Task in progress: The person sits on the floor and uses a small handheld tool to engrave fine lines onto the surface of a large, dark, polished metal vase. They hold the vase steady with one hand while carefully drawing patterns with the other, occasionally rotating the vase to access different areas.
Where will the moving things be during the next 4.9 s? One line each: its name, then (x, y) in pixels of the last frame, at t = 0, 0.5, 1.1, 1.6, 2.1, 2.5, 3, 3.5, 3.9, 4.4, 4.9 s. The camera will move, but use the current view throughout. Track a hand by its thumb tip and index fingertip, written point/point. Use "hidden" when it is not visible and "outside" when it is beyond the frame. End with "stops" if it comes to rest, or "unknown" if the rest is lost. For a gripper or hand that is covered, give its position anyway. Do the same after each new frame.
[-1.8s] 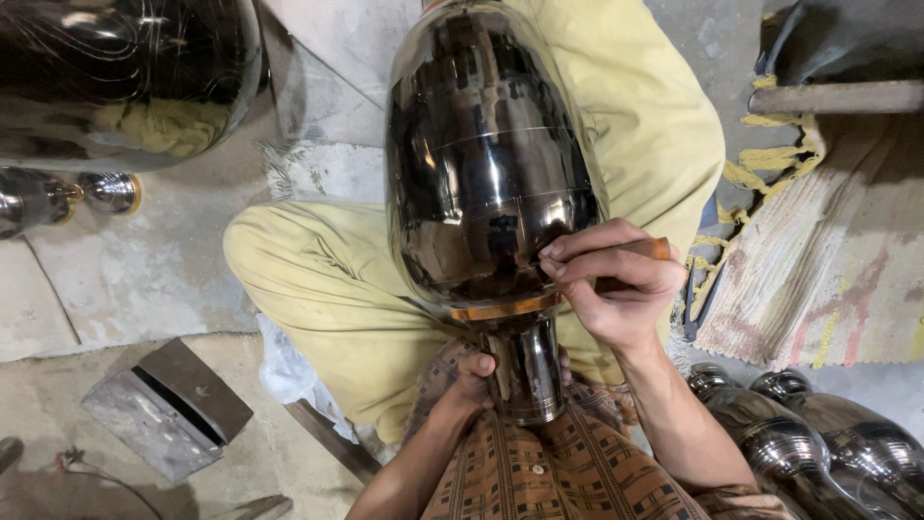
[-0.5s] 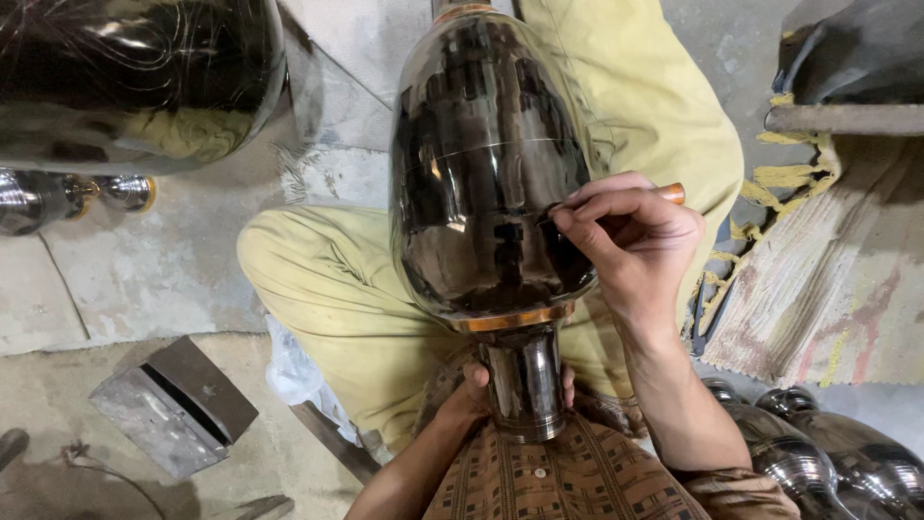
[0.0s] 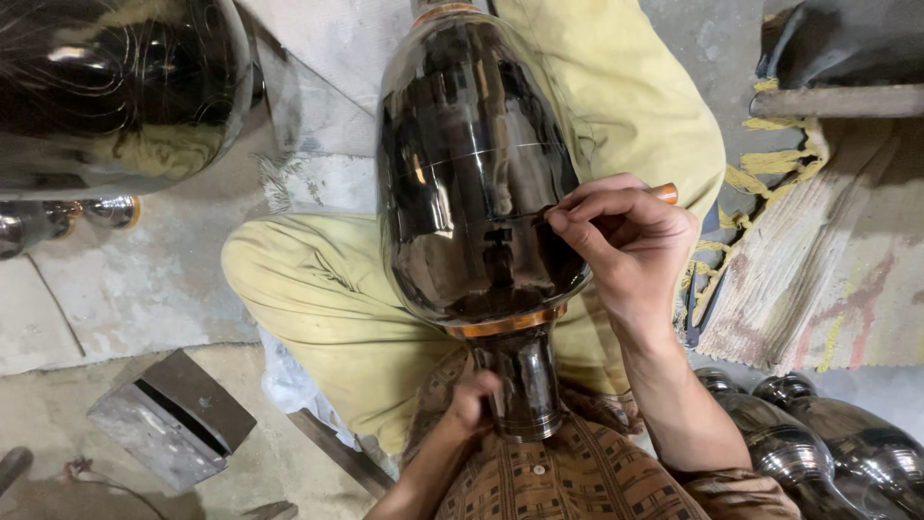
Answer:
orange-handled engraving tool: (638, 199) (611, 190) (629, 198) (628, 199) (627, 200) (626, 199) (626, 200) (626, 202) (626, 208) (625, 216) (623, 231)
left hand: (497, 369)/(533, 342) (505, 385)/(551, 350) (504, 384)/(547, 349) (503, 384)/(548, 352) (501, 382)/(542, 352) (501, 379)/(543, 354) (501, 377)/(545, 353) (499, 370)/(532, 356) (497, 369)/(532, 352) stops
right hand: (562, 220)/(575, 218) (528, 215)/(537, 213) (545, 213)/(558, 212) (542, 214)/(550, 213) (543, 212)/(549, 214) (543, 210)/(549, 213) (543, 211)/(550, 216) (542, 213)/(548, 218) (543, 220)/(548, 227) (542, 230)/(546, 236) (543, 239)/(545, 247)

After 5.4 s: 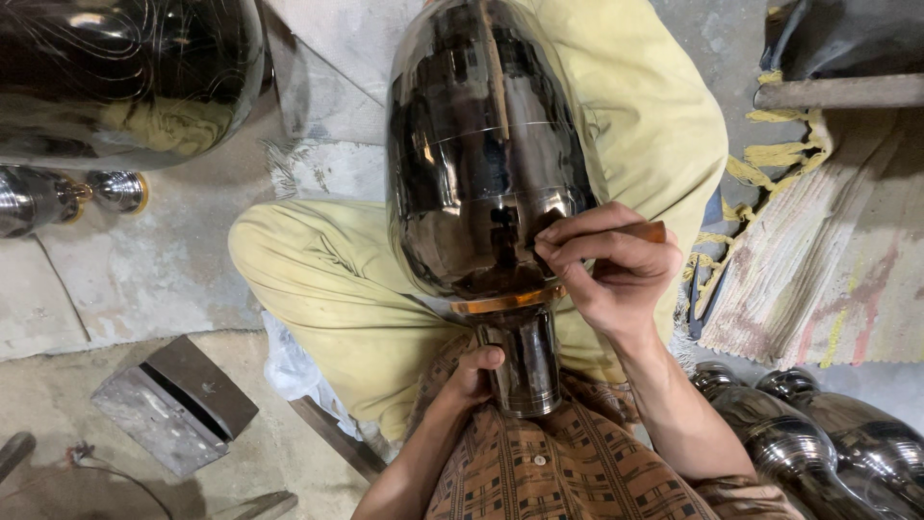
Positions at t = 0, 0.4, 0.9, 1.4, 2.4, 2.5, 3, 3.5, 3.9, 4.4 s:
large dark polished vase with gold bands: (491, 168) (491, 166) (489, 162) (485, 159) (500, 161) (502, 164) (513, 161) (526, 144) (520, 168) (625, 224)
orange-handled engraving tool: (631, 235) (631, 246) (657, 234) (676, 209) (630, 293) (618, 312) (599, 349) hidden hidden hidden
left hand: (497, 357)/(533, 344) (498, 350)/(534, 341) (501, 356)/(499, 315) (492, 366)/(543, 337) (512, 353)/(497, 312) (492, 359)/(483, 347) (433, 112)/(407, 74) outside outside (413, 72)/(373, 18)
right hand: (555, 245)/(555, 256) (557, 257)/(556, 265) (588, 243)/(596, 254) (606, 231)/(621, 230) (566, 318)/(576, 316) (556, 366)/(581, 343) (538, 412)/(564, 356) (582, 370)/(574, 391) (601, 370)/(608, 398) (838, 357)/(821, 385)

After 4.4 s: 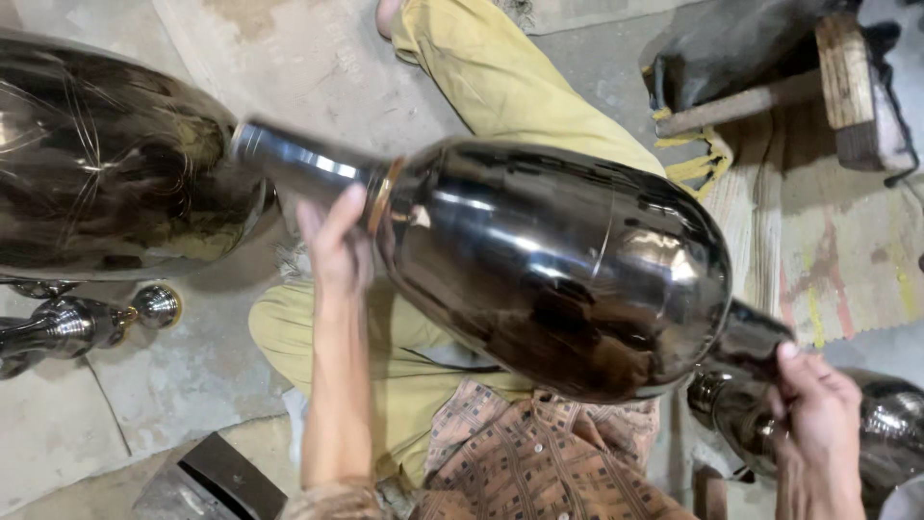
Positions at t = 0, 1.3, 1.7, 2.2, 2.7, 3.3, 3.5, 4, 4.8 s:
large dark polished vase with gold bands: (549, 266) (458, 284) (461, 269) (461, 268) (454, 264) (431, 264) (435, 260) (433, 249) (431, 244)
orange-handled engraving tool: hidden (478, 50) (581, 98) (549, 160) (543, 162) (545, 181) (516, 172) (493, 157) (502, 156)
left hand: (354, 191)/(326, 164) (422, 453)/(420, 419) (477, 439)/(414, 390) (504, 425)/(489, 369) (521, 417)/(510, 367) (451, 293)/(352, 232) (469, 287)/(364, 219) (482, 281)/(374, 211) (479, 280)/(371, 210)
right hand: (789, 345)/(787, 375) (447, 86)/(457, 75) (528, 114)/(533, 99) (514, 175)/(518, 144) (510, 178)/(509, 147) (510, 191)/(519, 142) (485, 195)/(498, 133) (454, 177)/(460, 132) (455, 178)/(451, 171)

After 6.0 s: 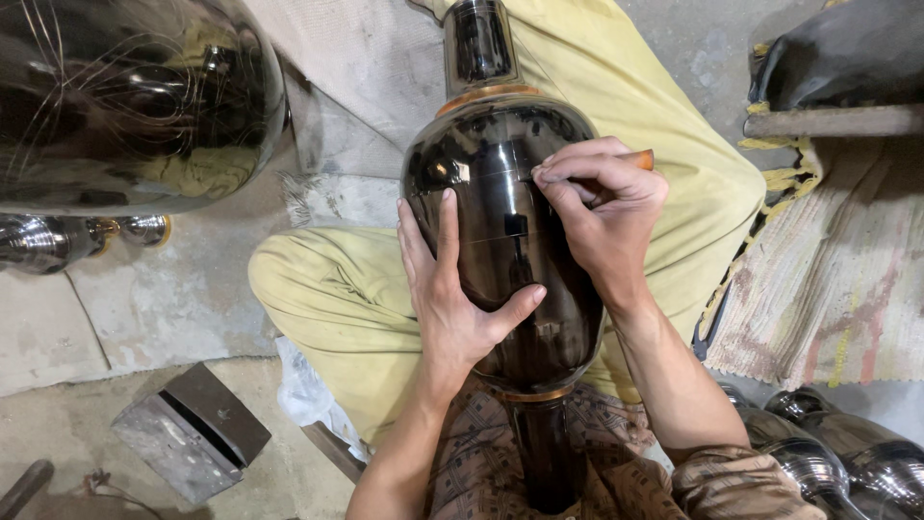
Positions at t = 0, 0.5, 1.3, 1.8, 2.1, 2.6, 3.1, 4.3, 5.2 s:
orange-handled engraving tool: (618, 163) (617, 164) (622, 176) (622, 184) (621, 191) (621, 205) (622, 215) hidden hidden
left hand: (545, 294)/(442, 192) (544, 294)/(439, 192) (543, 294)/(439, 192) (543, 293)/(439, 192) (542, 294)/(438, 193) (542, 294)/(435, 192) (538, 292)/(414, 196) (529, 285)/(417, 192) (530, 282)/(417, 191)
right hand: (542, 174)/(547, 170) (542, 175)/(544, 173) (545, 189)/(548, 189) (546, 198)/(549, 199) (545, 204)/(548, 205) (546, 215)/(550, 219) (548, 226)/(552, 228) outside outside

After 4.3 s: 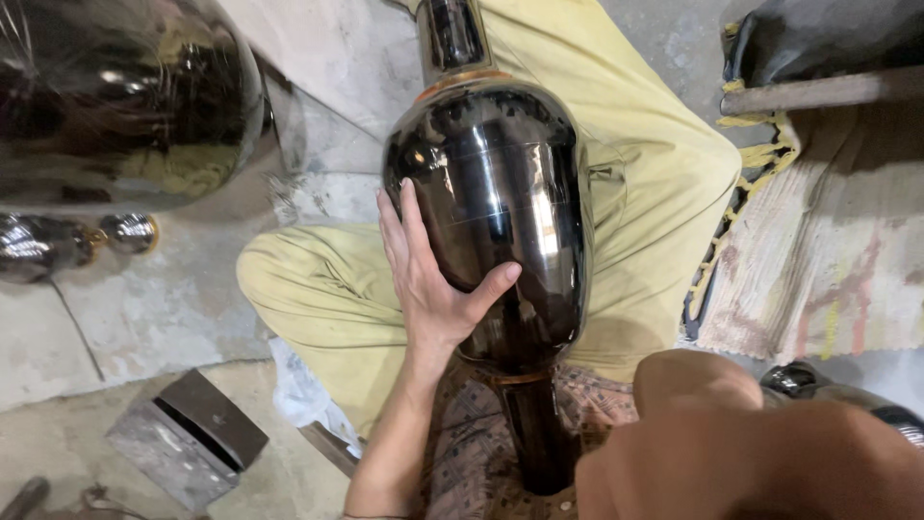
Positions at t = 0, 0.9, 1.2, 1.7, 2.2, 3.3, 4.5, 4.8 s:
large dark polished vase with gold bands: (491, 228) (489, 221) (498, 224) (500, 227) (495, 221) (487, 241) (476, 243) (473, 247)
orange-handled engraving tool: hidden hidden hidden hidden hidden (669, 106) (598, 156) (544, 134)
left hand: (515, 271)/(399, 184) (516, 268)/(399, 183) (524, 268)/(405, 179) (528, 270)/(406, 181) (521, 265)/(402, 177) (490, 272)/(390, 185) (388, 218)/(347, 173) (403, 212)/(350, 159)
right hand: outside outside outside outside outside (649, 105)/(615, 129) (558, 173)/(562, 113) (485, 156)/(492, 106)

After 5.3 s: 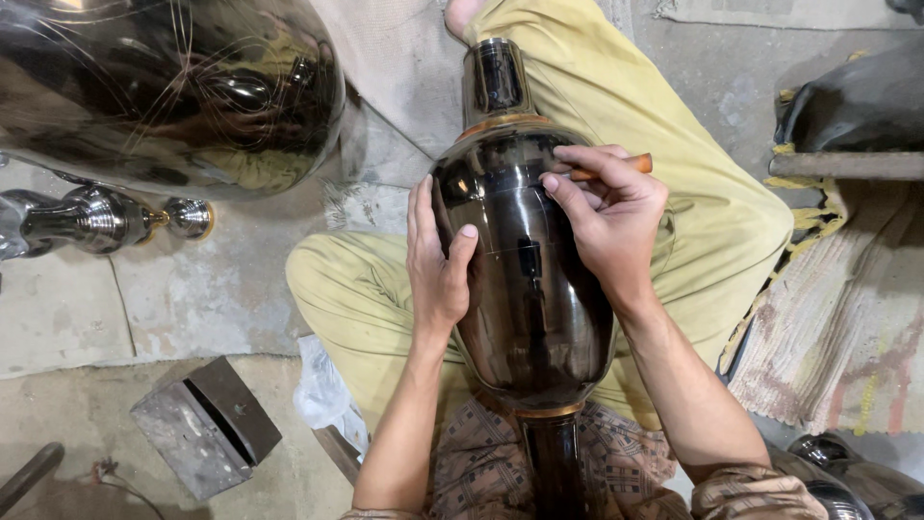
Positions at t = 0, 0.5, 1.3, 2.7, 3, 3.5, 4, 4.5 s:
orange-handled engraving tool: (599, 170) (621, 172) (622, 173) (626, 183) (628, 189) (630, 202) (630, 213) (630, 204)
left hand: (470, 227)/(424, 176) (473, 227)/(426, 177) (473, 225)/(425, 175) (474, 225)/(426, 175) (472, 224)/(426, 173) (472, 223)/(425, 172) (472, 226)/(425, 173) (479, 203)/(438, 152)
right hand: (548, 180)/(557, 151) (553, 184)/(555, 173) (558, 184)/(558, 177) (558, 196)/(560, 194) (558, 202)/(561, 202) (560, 217)/(563, 215) (562, 227)/(565, 228) (594, 213)/(597, 200)

